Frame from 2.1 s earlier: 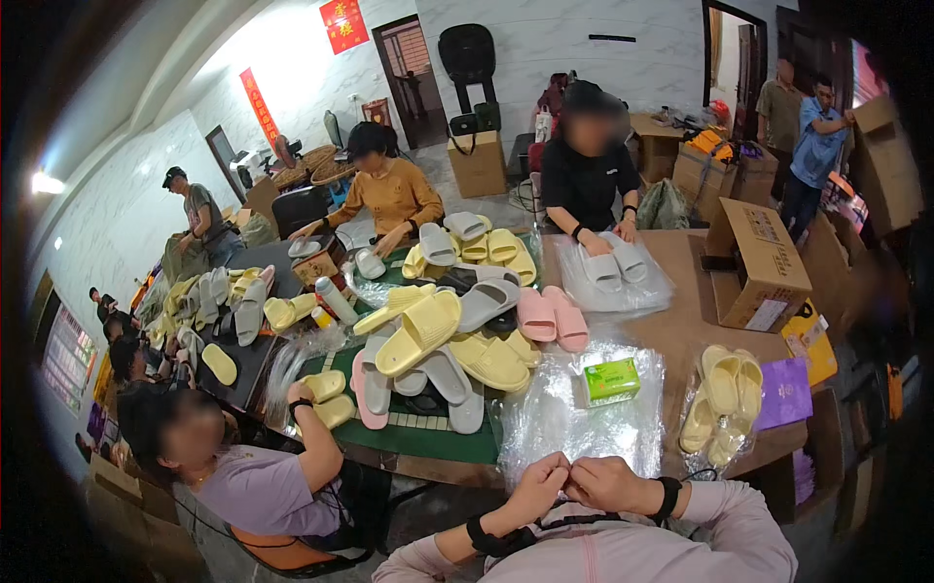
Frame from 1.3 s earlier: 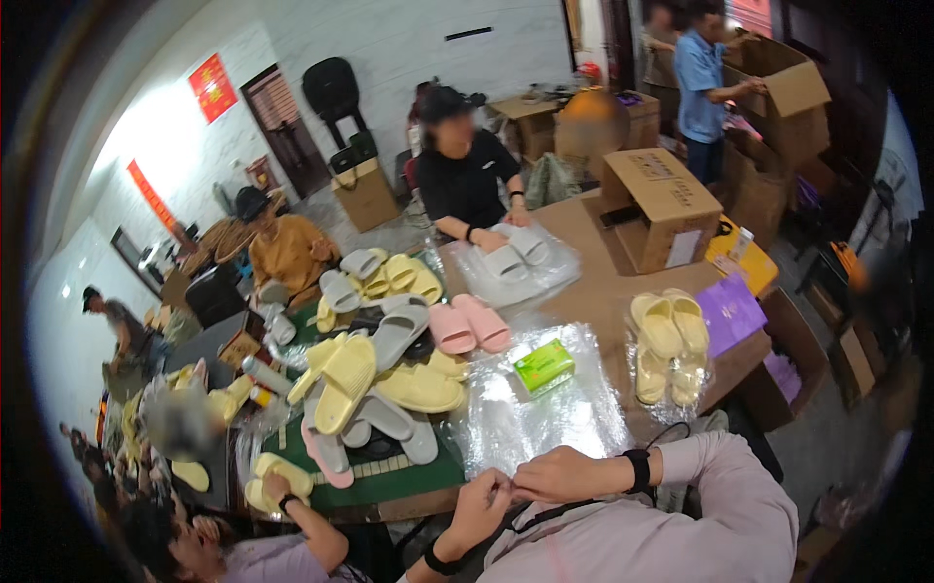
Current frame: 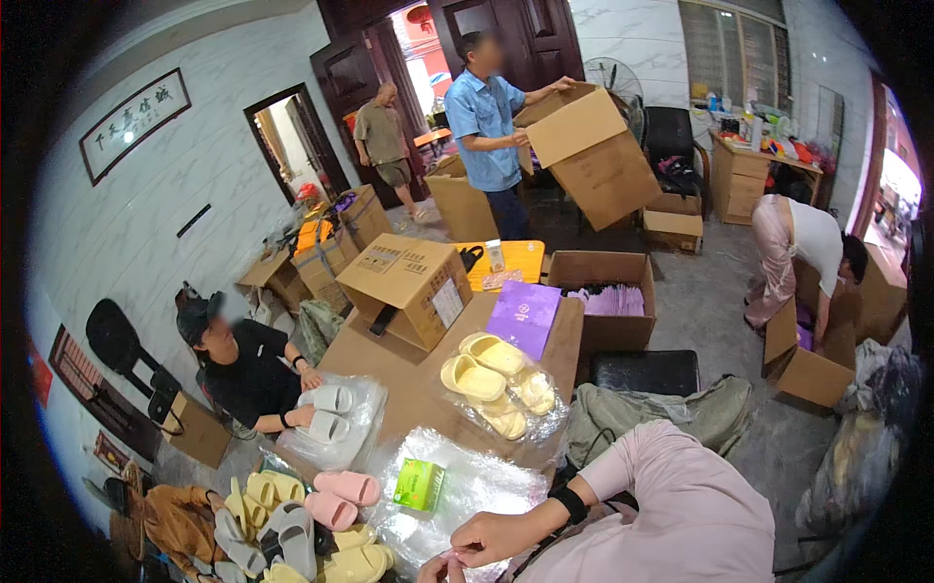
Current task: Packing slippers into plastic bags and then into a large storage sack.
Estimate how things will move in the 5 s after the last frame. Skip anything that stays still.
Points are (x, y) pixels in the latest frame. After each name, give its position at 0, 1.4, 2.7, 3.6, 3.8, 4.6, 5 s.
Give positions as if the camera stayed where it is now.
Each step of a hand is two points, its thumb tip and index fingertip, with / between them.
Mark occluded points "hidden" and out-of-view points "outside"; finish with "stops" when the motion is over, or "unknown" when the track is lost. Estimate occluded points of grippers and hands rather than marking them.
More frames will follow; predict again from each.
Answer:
small pink wrapper: (448, 555) (465, 514) hidden hidden hidden hidden hidden
left hand: (454, 561)/(448, 558) (456, 519)/(450, 508) (584, 574)/(571, 555) outside outside (559, 530)/(564, 521) (575, 515)/(572, 509)
right hand: (460, 560)/(479, 550) (636, 516)/(665, 523) (607, 500)/(601, 517) outside outside (759, 568)/outside (801, 482)/(779, 523)

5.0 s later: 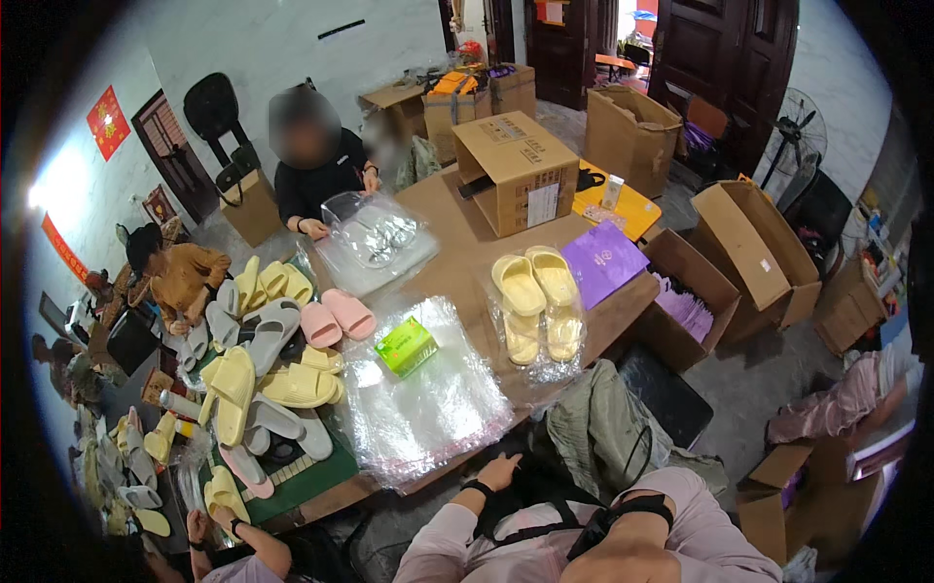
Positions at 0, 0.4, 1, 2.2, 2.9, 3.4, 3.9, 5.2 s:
green tissue pack: (406, 345) (406, 345) (406, 345) (406, 345) (406, 345) (406, 345) (402, 362) (486, 249)
left hand: (513, 469)/(516, 462) (526, 567)/(549, 551) outside (228, 517)/(208, 509) (185, 526)/(197, 539) (348, 411)/(365, 392) (433, 459)/(426, 440) (427, 455)/(418, 433)
right hand: outside outside outside outside (349, 534)/(331, 528) (418, 412)/(405, 379) (414, 358)/(396, 338) (552, 284)/(579, 261)

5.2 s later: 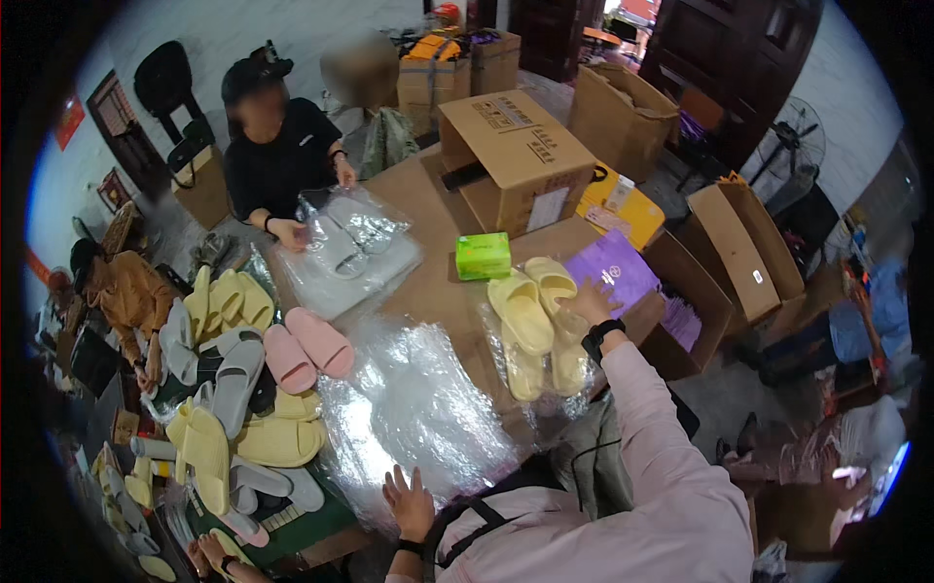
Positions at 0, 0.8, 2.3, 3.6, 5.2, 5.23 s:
pair of yellow slippers: (201, 453) (201, 453) (201, 453) (363, 447) (489, 474) (494, 484)
clear plastic bag: hidden hidden (433, 408) (433, 408) (395, 415) (399, 414)
left hand: (426, 492)/(414, 471) (431, 485)/(427, 463) (308, 502)/(274, 491) (354, 481)/(336, 465) (415, 482)/(415, 473) (415, 481)/(415, 472)
right hand: (560, 302)/(590, 276) (630, 376)/(640, 366) (453, 518)/(464, 507) (410, 487)/(407, 433) (513, 462)/(500, 446) (518, 475)/(503, 461)

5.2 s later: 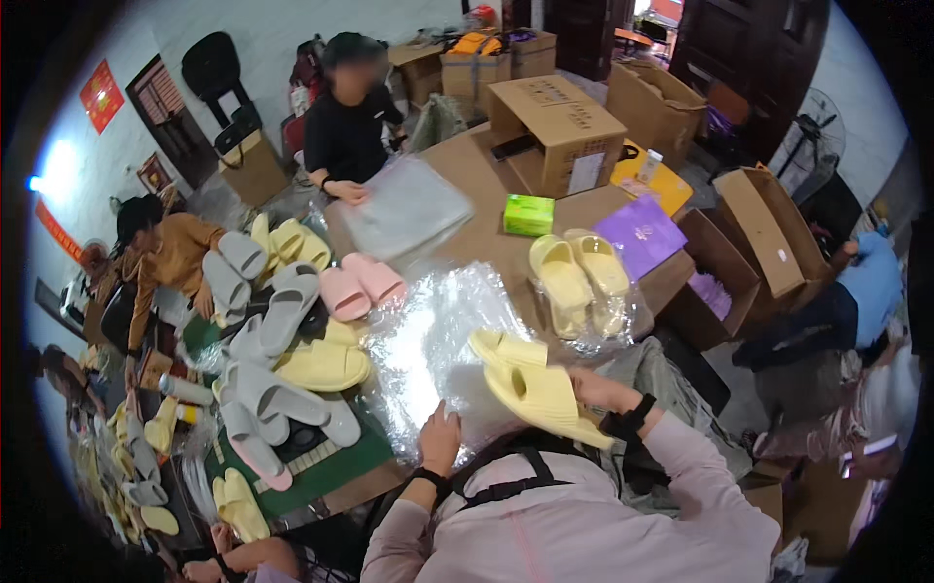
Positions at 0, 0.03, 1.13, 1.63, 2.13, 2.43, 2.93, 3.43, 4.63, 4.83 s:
pair of yellow slippers: (534, 388) (538, 398) (487, 365) (476, 371) (550, 190) (580, 218) stops
clear plastic bag: (438, 357) (442, 356) (468, 366) (479, 365) (555, 196) (584, 221) stops
pair of gray slippers: (271, 404) (271, 404) (271, 404) (271, 404) (271, 404) (271, 404) (271, 404) (246, 406) (456, 368) (473, 354)
left hand: (454, 423)/(455, 414) (454, 420)/(455, 411) (516, 438)/(530, 427) (430, 378)/(448, 376) (471, 426)/(457, 404) (433, 431)/(416, 415) (292, 415)/(245, 422) (244, 415)/(228, 413) (464, 451)/(456, 439) (470, 437)/(459, 422)
right hand: (556, 382)/(544, 367) (561, 395)/(546, 383) (493, 403)/(485, 383) (483, 411)/(481, 369) (603, 218)/(597, 208) (585, 235)/(590, 225) (474, 362)/(472, 335) (465, 437)/(450, 420) (458, 377)/(458, 369) (489, 363)/(477, 355)

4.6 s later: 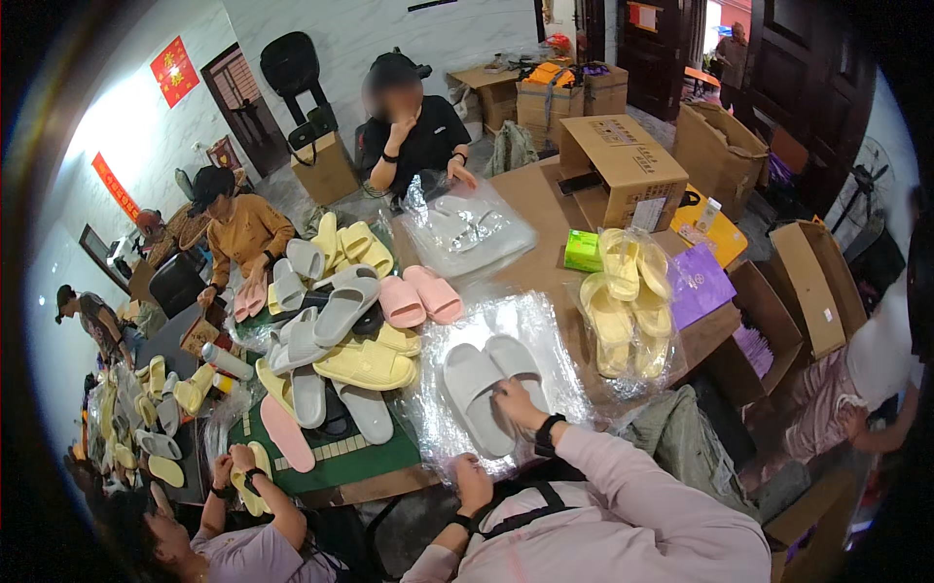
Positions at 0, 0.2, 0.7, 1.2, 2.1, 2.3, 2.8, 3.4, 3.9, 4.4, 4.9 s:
pair of gray slippers: (495, 388) (513, 377) (554, 434) (554, 454) (558, 420) (562, 407) (508, 413) (493, 426) (497, 398) (507, 374) (513, 390)
clear plastic bag: (493, 382) (493, 382) (481, 361) (479, 366) (474, 370) (471, 378) (453, 371) (445, 376) (491, 390) (497, 376) (514, 388)
left hand: (486, 467)/(481, 455) (495, 454)/(488, 438) (499, 445)/(498, 423) (490, 424)/(481, 402) (495, 439)/(503, 410) (503, 447)/(514, 417) (467, 448)/(474, 415) (436, 428)/(432, 411) (464, 423)/(467, 405) (480, 456)/(479, 424) (478, 421)/(477, 405)
right hand: (494, 396)/(496, 389) (526, 387)/(516, 378) (572, 436)/(560, 435) (577, 451)/(564, 450) (561, 423)/(559, 421) (548, 426)/(553, 418) (523, 419)/(518, 412) (513, 420)/(504, 419) (504, 411)/(504, 402) (497, 380)/(505, 373) (506, 435)/(495, 382)

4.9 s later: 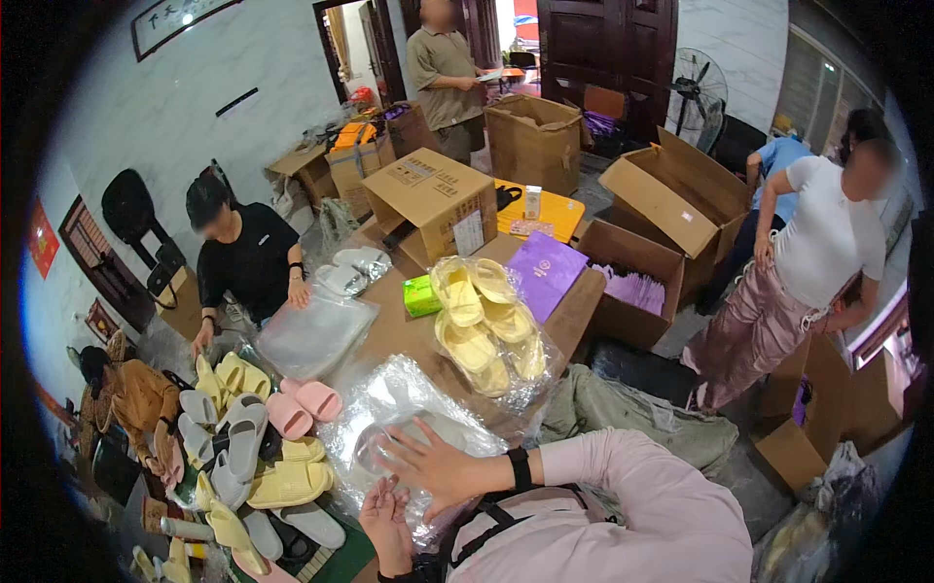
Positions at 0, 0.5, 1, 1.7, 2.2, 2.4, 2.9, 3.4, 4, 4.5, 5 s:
pair of gray slippers: (413, 453) (391, 386) (404, 324) stops
clear plastic bag: (413, 450) (394, 385) (405, 325) stops
pair of yellow slippers: (225, 525) (225, 525) (225, 525) (225, 525) (216, 517) (177, 497) (292, 461) (414, 429) (406, 440) (424, 459) (426, 470)
left hand: (391, 495)/(385, 482) (419, 493)/(397, 471) (458, 514)/(450, 500) (309, 520)/(286, 524) (230, 525)/(226, 520) (188, 510)/(185, 501) (299, 478)/(300, 471) (438, 500)/(420, 494) (449, 506)/(432, 493) (418, 493)/(421, 487) (475, 534)/(460, 513)
right hand: (421, 496)/(378, 459) (408, 356)/(399, 346) (469, 312)/(459, 303) (450, 502)/(431, 482) (455, 511)/(441, 479) (454, 514)/(438, 482) (447, 512)/(435, 494) (465, 504)/(455, 503) (432, 448)/(430, 434) (456, 465)/(438, 446) (428, 485)/(427, 475)

